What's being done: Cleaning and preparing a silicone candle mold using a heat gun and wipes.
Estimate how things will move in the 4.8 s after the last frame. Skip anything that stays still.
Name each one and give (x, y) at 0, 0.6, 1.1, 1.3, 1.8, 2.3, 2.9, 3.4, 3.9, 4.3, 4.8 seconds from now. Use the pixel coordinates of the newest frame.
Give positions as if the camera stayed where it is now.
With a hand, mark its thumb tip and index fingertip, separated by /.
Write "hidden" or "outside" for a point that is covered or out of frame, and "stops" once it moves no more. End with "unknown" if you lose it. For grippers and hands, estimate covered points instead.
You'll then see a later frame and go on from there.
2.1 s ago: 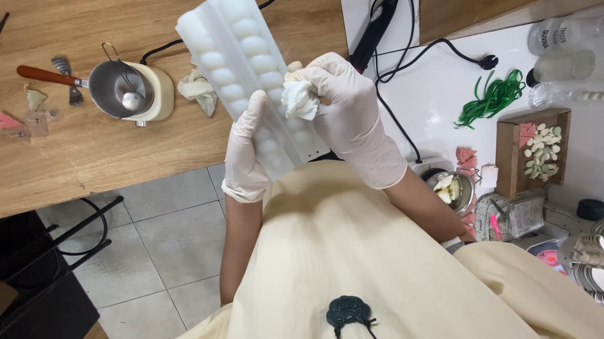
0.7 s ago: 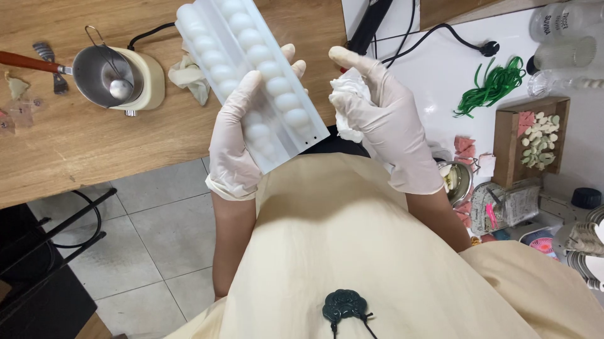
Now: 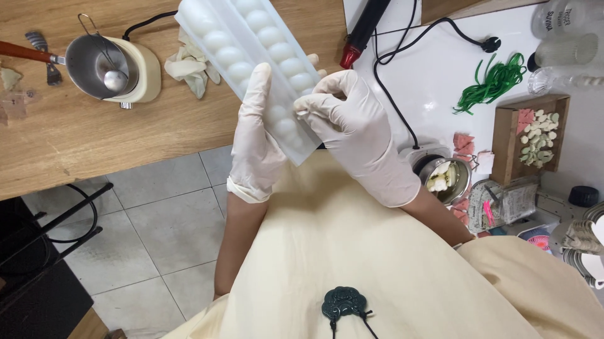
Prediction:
translucent white silicone candle mold: (257, 68) (285, 95) (285, 88) (263, 71) (252, 59) (255, 60) (263, 58) (265, 58) (268, 60) (271, 59) (274, 63)
crumpled white wipe: (310, 111) (312, 91) (306, 25) (297, 54) (264, 30) (255, 39) (275, 38) (278, 26) (283, 31) (287, 40) (288, 55)
left hand: (260, 70)/(292, 53) (308, 119)/(315, 113) (285, 95)/(289, 90) (276, 77)/(269, 74) (285, 105)/(237, 80) (288, 101)/(238, 78) (289, 102)/(243, 75) (291, 102)/(244, 75) (291, 101)/(247, 73) (294, 103)/(250, 72) (291, 102)/(255, 74)
right hand: (304, 116)/(301, 104) (306, 87)/(307, 78) (296, 5)/(297, 7) (287, 36)/(285, 34) (259, 21)/(255, 17) (254, 42)/(248, 27) (274, 41)/(274, 32) (278, 23)/(279, 14) (284, 33)/(287, 29) (287, 39)/(292, 36) (290, 56)/(293, 50)

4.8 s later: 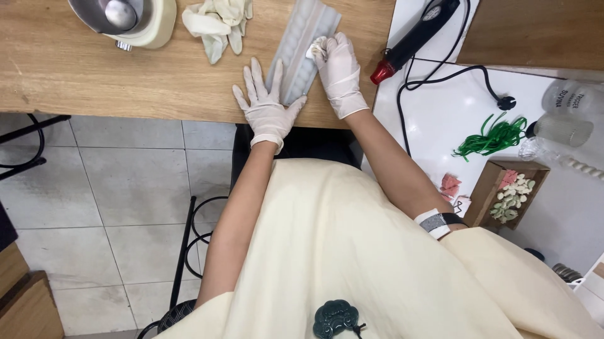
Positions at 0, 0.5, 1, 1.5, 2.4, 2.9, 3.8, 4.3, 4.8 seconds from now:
crumpled white wipe: (316, 49) (326, 53) (316, 69) (310, 60) (302, 78) (324, 88) (306, 80) (312, 73) (309, 66)
left hand: (306, 99)/(278, 57) (310, 109)/(279, 55) (308, 103)/(276, 55) (309, 113)/(279, 55) stops
right hand: (318, 51)/(323, 46) (329, 52)/(334, 48) (312, 71)/(318, 67) (310, 60)/(316, 54) (300, 84)/(305, 77) (323, 86)/(327, 83) (301, 82)/(308, 85) (309, 66)/(315, 70) (311, 63)/(316, 65)

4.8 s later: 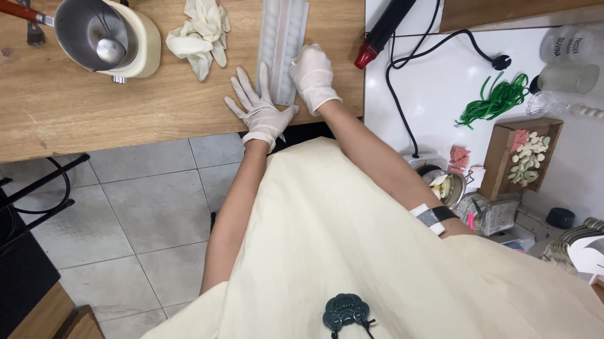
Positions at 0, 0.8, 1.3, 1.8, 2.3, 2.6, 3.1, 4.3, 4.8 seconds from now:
crumpled white wipe: (295, 64) (301, 58) (299, 83) (310, 61) (303, 41) (309, 42) (303, 29) (292, 76) (292, 86)
right hand: (296, 61)/(302, 62) (300, 59)/(298, 53) (296, 77)/(298, 75) (306, 55)/(312, 46) (301, 48)/(304, 47) (310, 40)/(312, 40) (303, 26)/(304, 28) (290, 83)/(288, 79) (294, 96)/(291, 95)

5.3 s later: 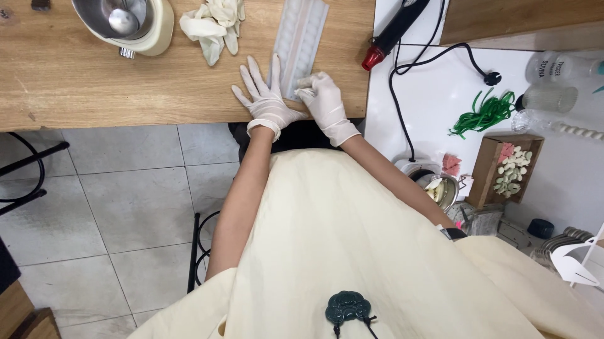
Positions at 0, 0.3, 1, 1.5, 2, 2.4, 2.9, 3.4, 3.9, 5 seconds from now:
translucent white silicone candle mold: (298, 48) (299, 51) (292, 45) (285, 52) (284, 72) (295, 83) (295, 82) (295, 77) (297, 78) (301, 71)
crumpled white wipe: (304, 92) (297, 101) (307, 91) (304, 120) (339, 79) (316, 41) (305, 43) (313, 22) hidden (316, 36)
left hand: (311, 118)/(271, 53) (299, 100)/(274, 49) (270, 94)/(296, 52) (284, 50)/(322, 44) (300, 86)/(267, 54) (288, 97)/(286, 53) (288, 100)/(284, 58) (287, 96)/(286, 55) (288, 94)/(286, 52) (286, 123)/(283, 71)
right hand: (299, 93)/(300, 85) (295, 103)/(297, 101) (302, 95)/(307, 90) (300, 108)/(300, 108) (334, 76)/(334, 74) (313, 43)/(315, 36) (305, 39)/(309, 43) (314, 19)/(315, 21) (298, 22)/(303, 24) (320, 35)/(321, 34)

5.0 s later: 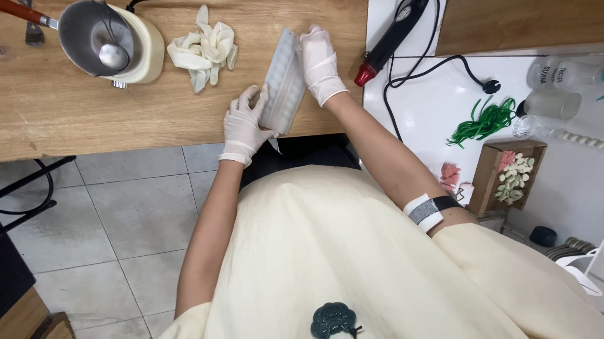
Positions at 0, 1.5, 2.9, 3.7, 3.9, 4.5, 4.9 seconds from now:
translucent white silicone candle mold: (286, 83) (292, 79) (291, 88) (287, 85) (290, 73) (301, 66) (301, 66)
crumpled white wipe: (301, 45) hidden hidden hidden hidden (264, 119) (267, 117)
black heat gun with red nozzle: (393, 39) (393, 39) (393, 39) (400, 31) (404, 34) (349, 90) (336, 96)
left hand: (274, 136)/(266, 85) (278, 137)/(269, 82) (259, 107)/(259, 94) (288, 141)/(245, 96) (283, 126)/(246, 87) (277, 128)/(257, 80) (279, 128)/(259, 78)
right hand: (304, 44)/(305, 43) (282, 105)/(279, 105) (385, 46)/(380, 48) (408, 6)/outside (467, 4)/outside (350, 68)/(370, 59) (329, 80)/(347, 74)

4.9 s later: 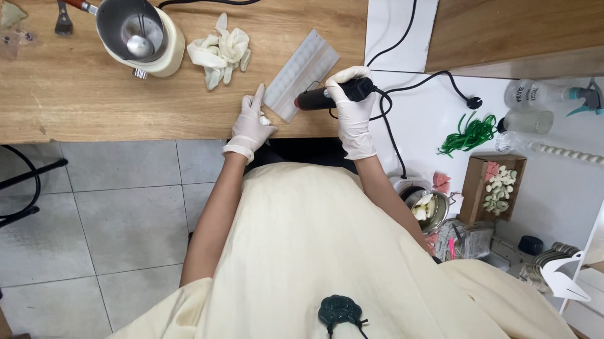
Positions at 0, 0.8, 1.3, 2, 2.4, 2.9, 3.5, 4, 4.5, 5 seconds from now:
black heat gun with red nozzle: (333, 95) (314, 96) (338, 101) (342, 100) (336, 104) (348, 103) (362, 87) (351, 81) (353, 76) (371, 60)
left hand: (276, 131)/(261, 83) (278, 131)/(263, 83) (276, 131)/(260, 82) (268, 125)/(256, 79) (266, 125)/(254, 81) (266, 126)/(256, 81) (264, 128)/(253, 80) (266, 128)/(254, 82) (272, 130)/(260, 85) (273, 129)/(261, 84)
right hand: (327, 83)/(343, 77) (304, 87)/(318, 81) (336, 88)/(352, 84) (344, 86)/(361, 83) (334, 93)/(349, 88) (344, 94)/(358, 92) (358, 74)/(374, 76) (342, 70)/(357, 69) (341, 64)/(356, 64) (369, 43)/(384, 45)

